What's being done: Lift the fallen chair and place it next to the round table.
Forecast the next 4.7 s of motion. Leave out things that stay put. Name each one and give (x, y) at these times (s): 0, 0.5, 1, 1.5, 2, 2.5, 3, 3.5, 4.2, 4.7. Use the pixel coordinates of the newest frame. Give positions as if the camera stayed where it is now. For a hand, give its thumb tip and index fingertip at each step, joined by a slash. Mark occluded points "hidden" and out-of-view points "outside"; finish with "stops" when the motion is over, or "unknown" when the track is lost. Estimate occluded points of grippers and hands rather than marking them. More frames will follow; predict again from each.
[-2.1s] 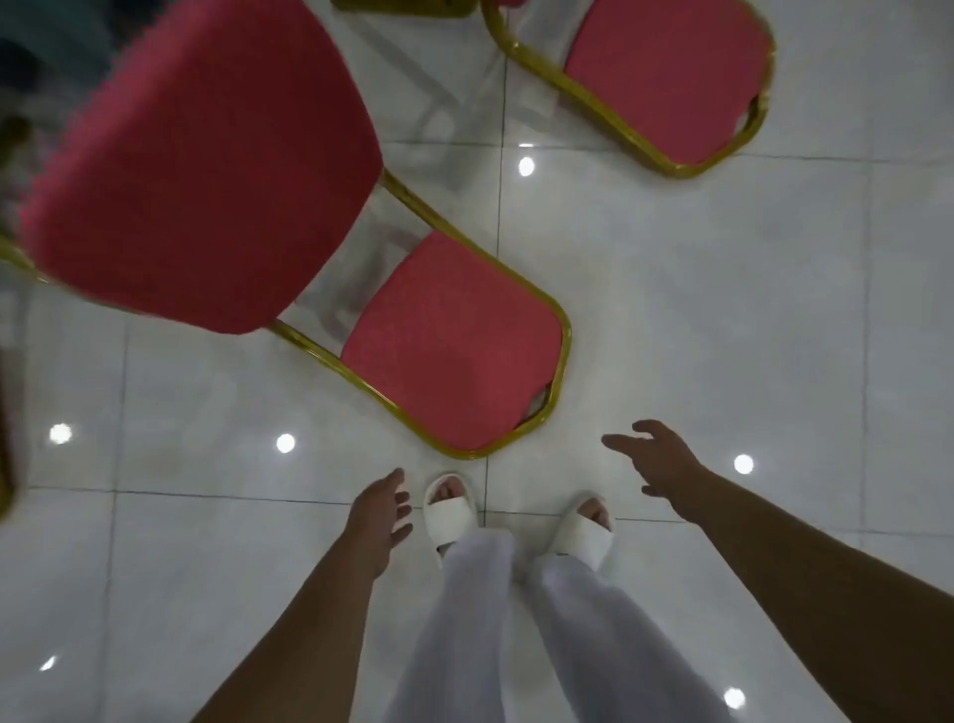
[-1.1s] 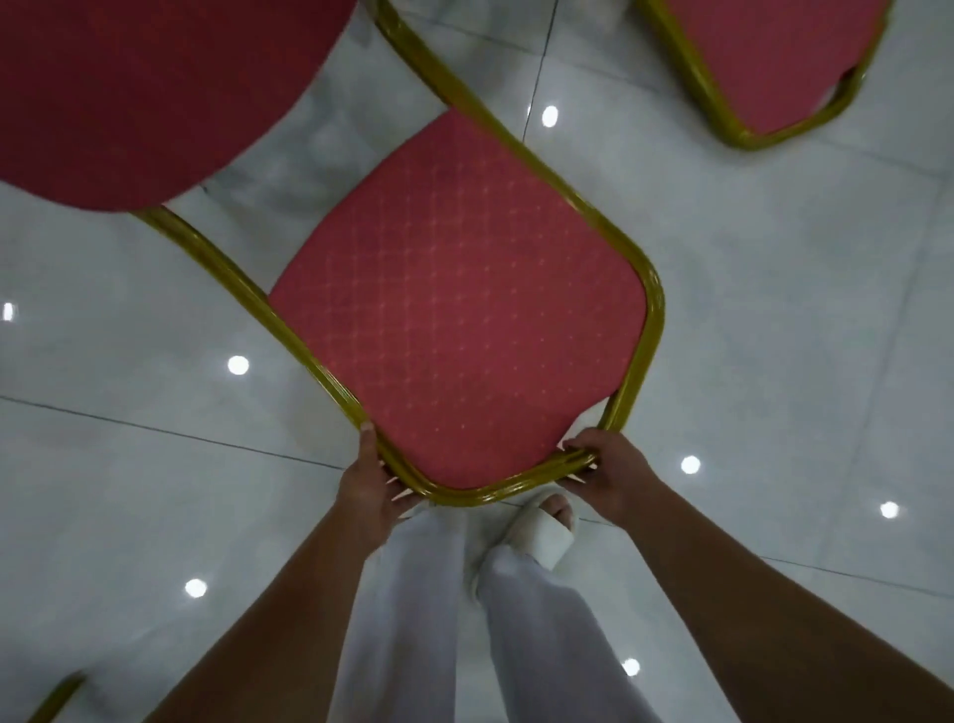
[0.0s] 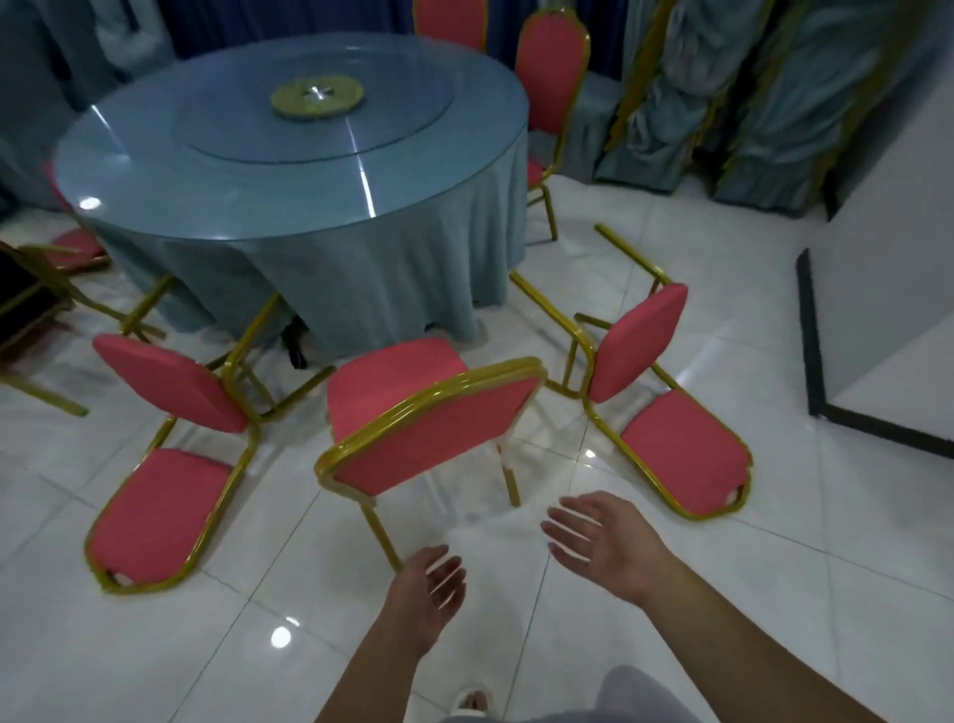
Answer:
red chair with gold frame: (641, 373) (641, 373) (641, 373) (641, 373) (641, 373) (677, 444) (707, 428) (769, 307) (684, 213) (684, 133)
left hand: (447, 553)/(456, 554) (688, 453)/(686, 459) (732, 409)/(728, 414) (740, 368)/(737, 373) (805, 461)/(765, 468) (695, 490)/(666, 503) (719, 479)/(693, 491) (837, 380)/(810, 389) (691, 206)/(686, 216) (709, 113)/(709, 112)
right hand: (569, 504)/(556, 509) (898, 484)/(881, 488) (936, 392)/(921, 400) (894, 333)/(890, 342) (855, 372)/(832, 345) (735, 448)/(726, 421) (766, 430)/(750, 412) (873, 315)/(845, 305) (733, 154)/(734, 172) (759, 95)/(754, 97)

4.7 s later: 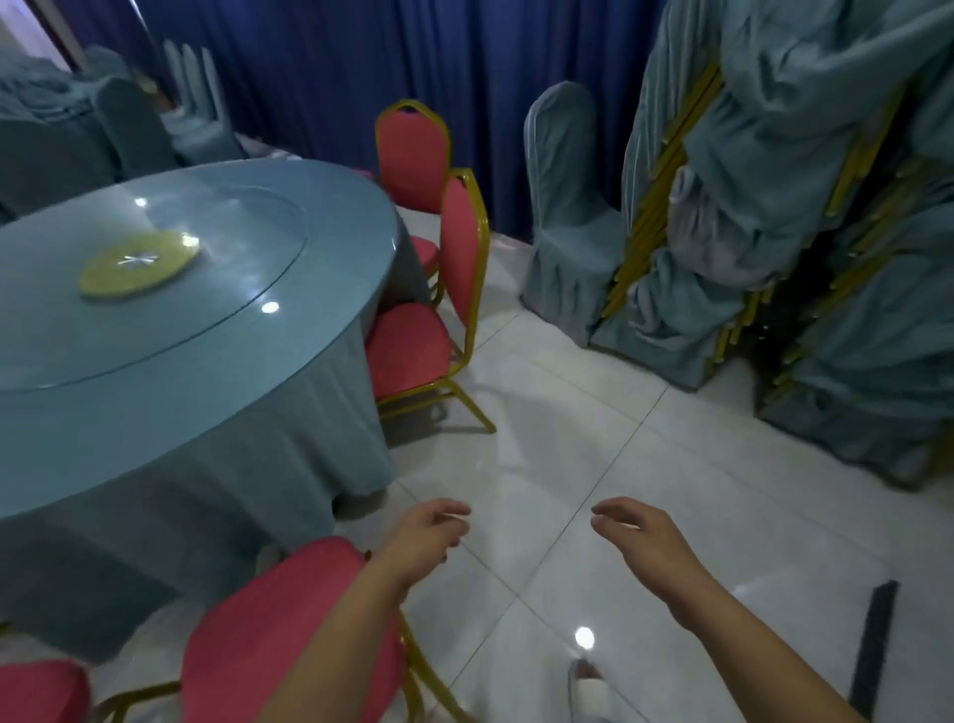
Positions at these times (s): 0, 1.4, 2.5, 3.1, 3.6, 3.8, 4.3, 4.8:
red chair with gold frame: hidden (354, 197) (354, 197) (354, 197) (354, 197) (354, 197) (357, 207) (360, 218)
left hand: (463, 527)/(474, 517) (526, 168)/(516, 159) (419, 103)/(404, 93) (395, 116)/(381, 117) (353, 144)/(342, 148) (335, 155)/(325, 160) (320, 184)/(308, 191) (325, 191)/(324, 198)
right hand: (592, 517)/(587, 514) (546, 143)/(545, 140) (437, 113)/(432, 114) (397, 119)/(391, 125) (389, 133)/(384, 136) (389, 148)/(387, 153) (375, 190)/(382, 199) (369, 193)/(378, 207)

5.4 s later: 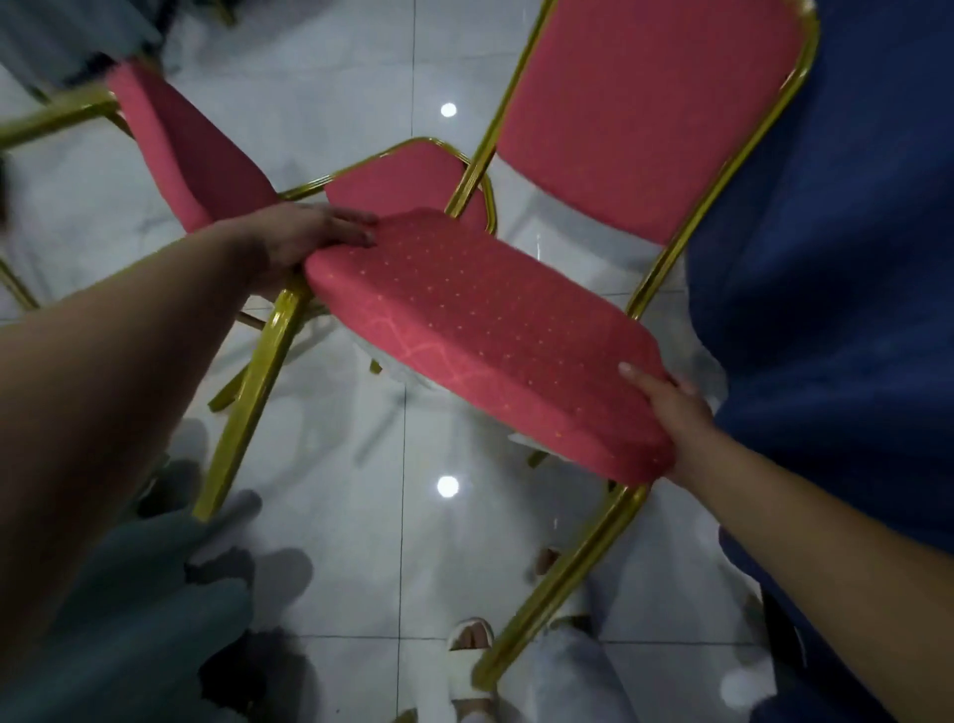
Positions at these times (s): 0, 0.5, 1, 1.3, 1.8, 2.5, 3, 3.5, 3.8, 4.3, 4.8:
red chair with gold frame: (537, 298) (485, 333) (375, 446) (248, 534) (151, 420) stops
left hand: (371, 241)/(383, 228) (313, 369)/(295, 334) (197, 668)/(164, 607) outside unknown
right hand: (615, 368)/(634, 368) (505, 430)/(554, 407) outside/(302, 663) outside unknown

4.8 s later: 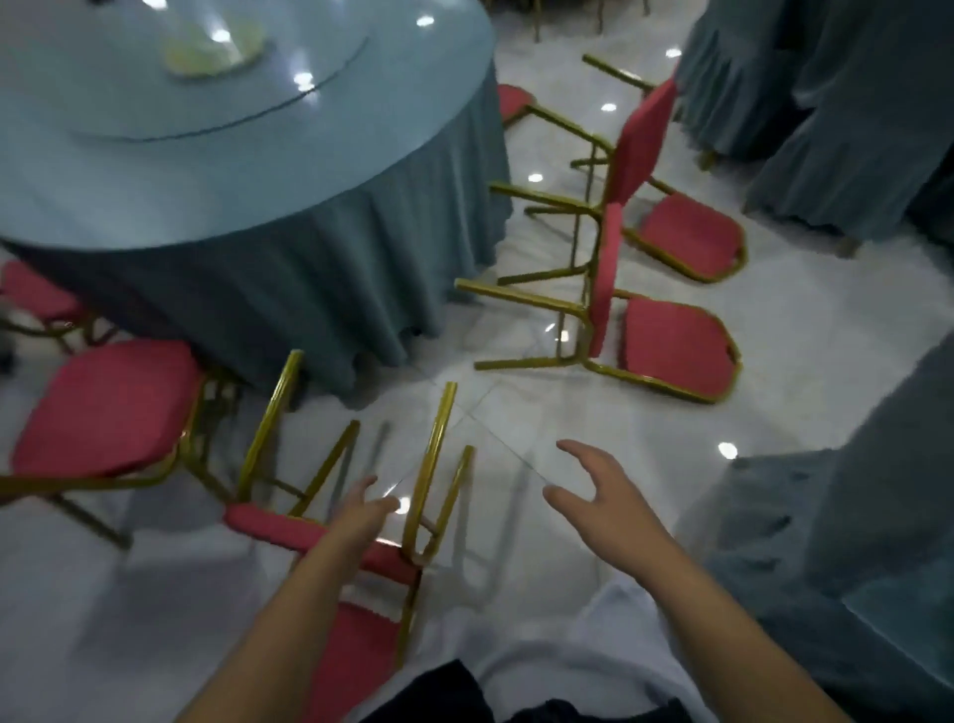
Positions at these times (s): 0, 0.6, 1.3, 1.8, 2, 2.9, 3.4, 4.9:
red chair with gold frame: (335, 559) (335, 559) (335, 559) (335, 559) (335, 559) (332, 556) (255, 615) (355, 469)
left hand: (398, 502)/(379, 475) (385, 575)/(370, 597) (456, 574)/(473, 601) (401, 553)/(413, 571) (379, 578)/(391, 577) (367, 567)/(380, 552) (313, 621)/(327, 610) (392, 284)/(355, 288)
right hand: (547, 482)/(555, 436) (427, 381)/(403, 359) (351, 376)/(316, 388) (297, 421)/(252, 422) (259, 458)/(229, 446) (236, 537)/(243, 535) (139, 564)/(137, 574) (436, 231)/(422, 211)

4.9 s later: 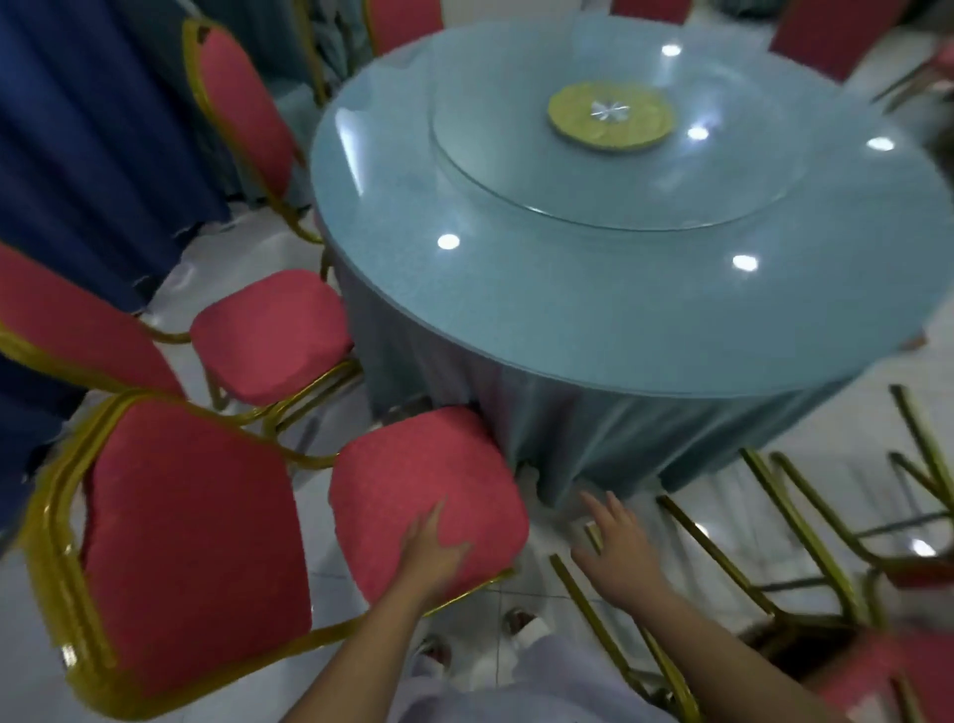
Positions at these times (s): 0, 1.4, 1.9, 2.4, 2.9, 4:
red chair with gold frame: (835, 663) (835, 663) (795, 721) (787, 716) outside outside
left hand: (472, 543)/(444, 495) outside/(845, 684) (881, 669)/(885, 649) (853, 688)/(833, 650) outside outside
right hand: (571, 542)/(585, 489) outside outside outside/(719, 721) outside outside

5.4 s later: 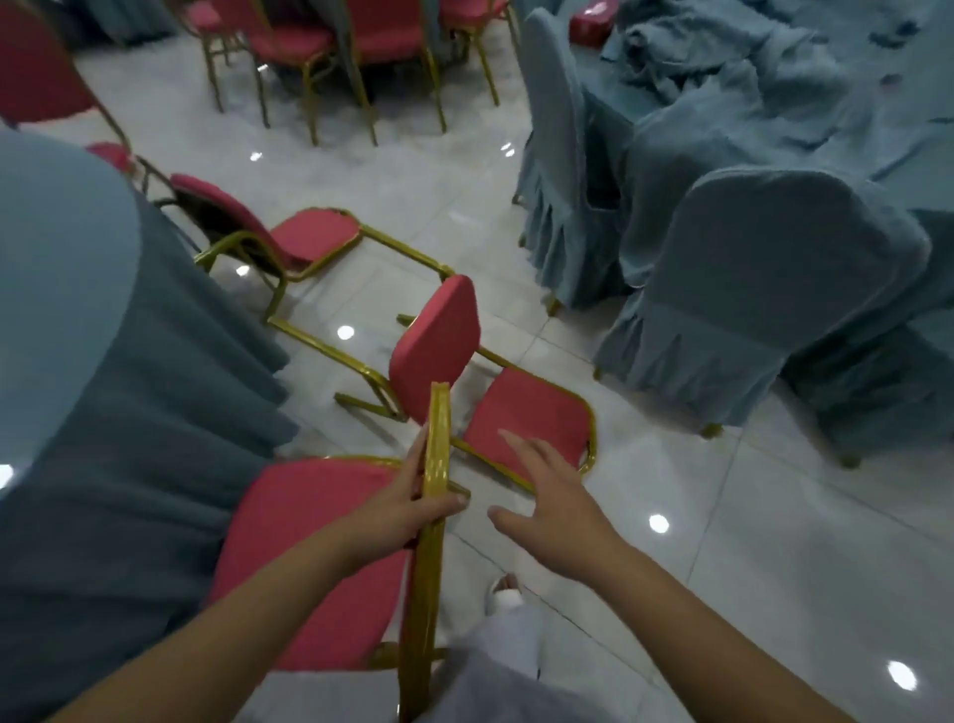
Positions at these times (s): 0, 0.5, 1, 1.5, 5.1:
red chair with gold frame: (373, 552) (366, 529) (340, 530) (174, 545) hidden
red chair with gold frame: (462, 373) (462, 373) (462, 373) (462, 373) (415, 249)
left hand: (470, 497)/(436, 419) (471, 536)/(437, 462) (390, 622)/(372, 595) (207, 557)/(159, 521) (384, 202)/(378, 200)
right hand: (488, 505)/(503, 422) (453, 476)/(412, 437) (414, 544)/(351, 445) (387, 438)/(357, 409) (436, 283)/(426, 300)

